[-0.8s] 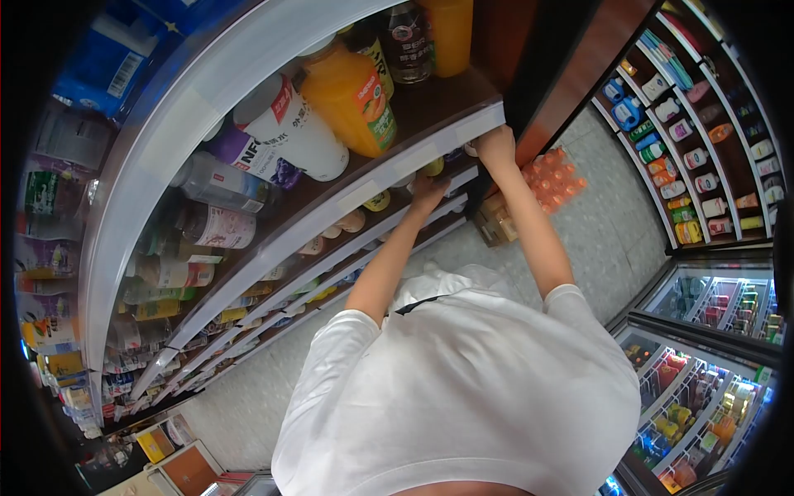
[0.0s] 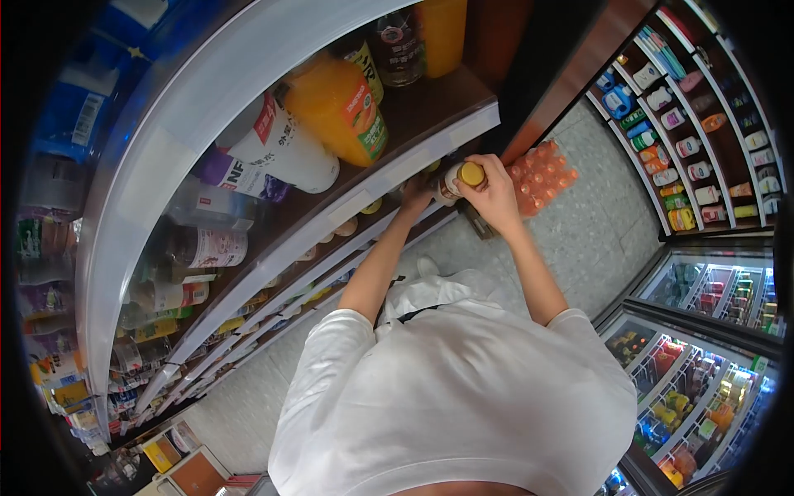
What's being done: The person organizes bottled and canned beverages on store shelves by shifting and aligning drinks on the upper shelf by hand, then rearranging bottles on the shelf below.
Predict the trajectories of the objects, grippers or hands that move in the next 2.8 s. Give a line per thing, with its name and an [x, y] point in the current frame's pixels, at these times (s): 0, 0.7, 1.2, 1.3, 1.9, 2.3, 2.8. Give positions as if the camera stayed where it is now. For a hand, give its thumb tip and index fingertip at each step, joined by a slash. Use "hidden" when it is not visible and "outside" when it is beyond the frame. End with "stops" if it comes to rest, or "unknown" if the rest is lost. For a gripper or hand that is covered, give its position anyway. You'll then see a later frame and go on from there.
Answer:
small bottle with yellow cap: [459, 181] [415, 188] hidden hidden hidden hidden hidden
left hand: [431, 180]/[423, 160] [428, 203]/[419, 202] [423, 166]/[420, 163] [427, 174]/[422, 168] [382, 242]/[382, 239] [329, 271]/[334, 268] [269, 282]/[254, 273]
right hand: [459, 181]/[469, 160] [412, 173]/[418, 158] [402, 154]/[402, 145] [404, 154]/[406, 147] [511, 456]/[544, 448] outside outside

